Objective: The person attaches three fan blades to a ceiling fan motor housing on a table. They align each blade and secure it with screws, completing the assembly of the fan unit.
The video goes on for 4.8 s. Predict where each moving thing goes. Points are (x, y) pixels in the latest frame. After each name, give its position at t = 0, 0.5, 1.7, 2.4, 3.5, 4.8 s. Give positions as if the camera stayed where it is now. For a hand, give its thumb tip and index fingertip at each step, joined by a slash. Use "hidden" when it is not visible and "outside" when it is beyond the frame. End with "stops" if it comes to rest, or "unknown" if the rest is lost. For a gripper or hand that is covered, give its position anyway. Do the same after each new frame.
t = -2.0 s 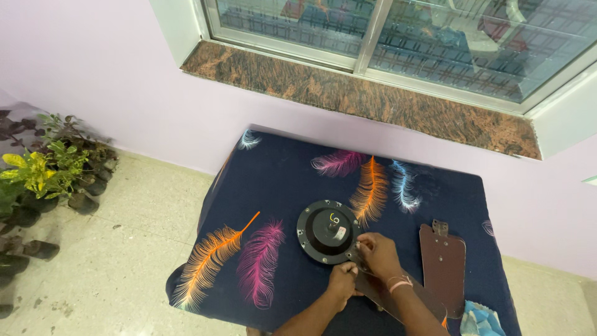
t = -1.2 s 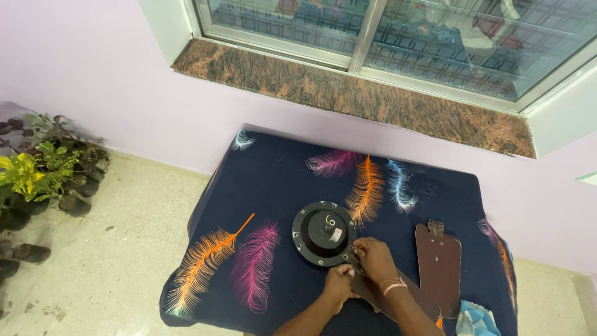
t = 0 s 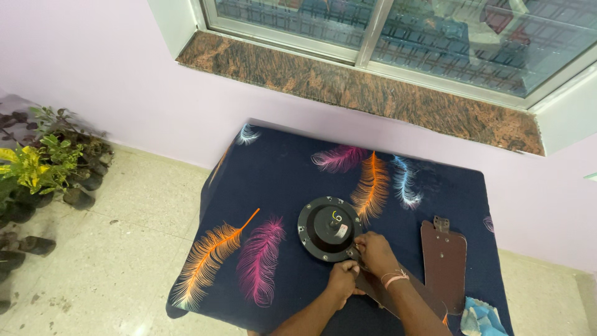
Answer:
brown fan blade: (378, 290) (378, 291) (381, 304) (387, 291) (380, 290) (379, 290)
right hand: (360, 244)/(355, 239) (360, 246)/(357, 239) (369, 245)/(368, 240) (368, 242)/(366, 237) (366, 248)/(360, 240) (361, 244)/(363, 244)

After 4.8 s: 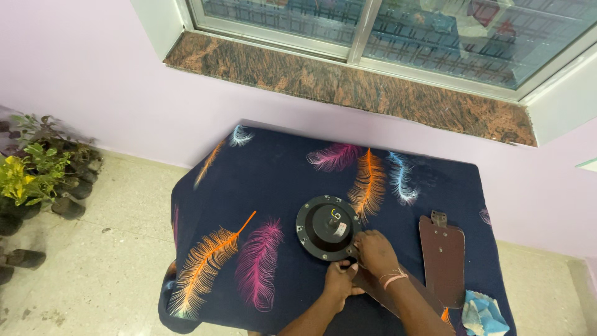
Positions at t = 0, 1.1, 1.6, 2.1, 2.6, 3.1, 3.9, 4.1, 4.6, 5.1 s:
brown fan blade: (377, 290) (378, 293) (375, 288) (376, 288) (376, 290) (399, 289) (400, 294) (400, 293) (392, 290) (384, 286)
yellow-handled screwdriver: hidden hidden hidden hidden hidden hidden (379, 315) (388, 334) (394, 265) (372, 243)
right hand: (358, 244)/(359, 244) (355, 242)/(359, 244) (354, 243)/(356, 240) (351, 242)/(357, 239) (354, 242)/(361, 242) (371, 334)/(374, 320) (378, 332)/(378, 321) outside (408, 266)/(414, 261) (381, 242)/(385, 236)

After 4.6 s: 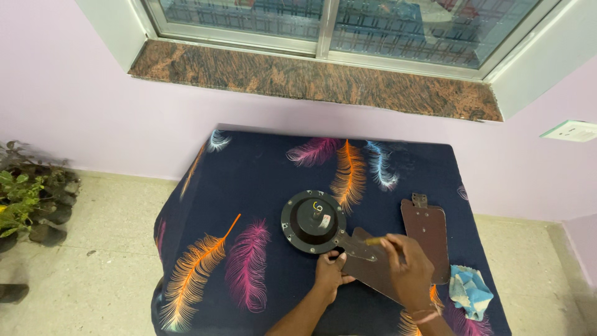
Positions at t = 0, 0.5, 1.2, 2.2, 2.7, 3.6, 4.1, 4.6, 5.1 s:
yellow-handled screwdriver: (373, 242) (352, 224) (349, 222) stops
right hand: (386, 241)/(391, 235) (360, 222)/(363, 216) (355, 220)/(358, 214) (350, 218)/(354, 212) (347, 216)/(351, 209) (348, 218)/(351, 211) (351, 219)/(352, 212) (349, 218)/(351, 211) (348, 217)/(349, 208)

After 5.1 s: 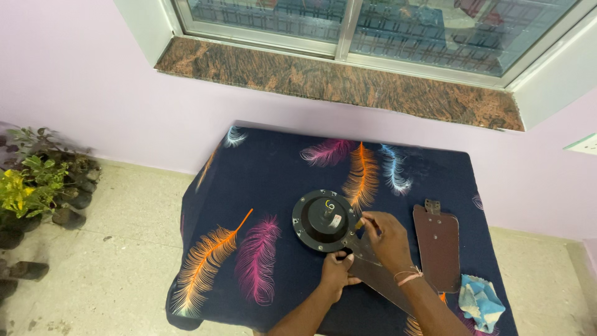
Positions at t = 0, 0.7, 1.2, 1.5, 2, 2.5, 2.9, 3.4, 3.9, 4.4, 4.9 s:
brown fan blade: (378, 273) (389, 273) (400, 257) (405, 252) (406, 246) (402, 238) stops
brown fan blade: (437, 246) (437, 246) (437, 246) (437, 246) (437, 246) (445, 248) (447, 246) (447, 244) (452, 241) stops
yellow-handled screwdriver: (360, 223) (385, 237) (406, 258) (418, 270) (438, 290) hidden hidden hidden hidden hidden hidden
left hand: (351, 255)/(346, 255) (352, 255)/(347, 254) (358, 250)/(355, 252) (358, 249)/(358, 250) (325, 251)/(331, 255) (322, 248)/(332, 255) (322, 248)/(332, 255) (321, 249)/(332, 255) (318, 248)/(329, 255) (319, 250)/(330, 254) (320, 253)/(328, 254)
right hand: (363, 221)/(364, 212) (403, 222)/(396, 214) (384, 286)/(382, 259) (392, 280)/(385, 263) (398, 270)/(391, 258) (422, 277)/(456, 271) (421, 281)/(466, 270) (426, 278)/(471, 267) (436, 270)/(465, 274) (444, 268)/(459, 266) (399, 283)/(400, 276)

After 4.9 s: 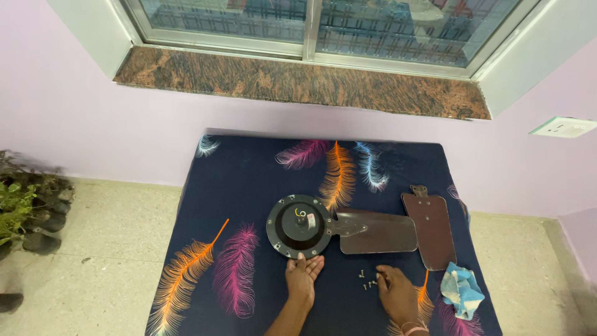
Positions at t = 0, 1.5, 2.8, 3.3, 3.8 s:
right hand: (379, 275)/(379, 267) (330, 227)/(329, 221) (318, 226)/(325, 228) (342, 208)/(346, 193) (333, 213)/(339, 204)

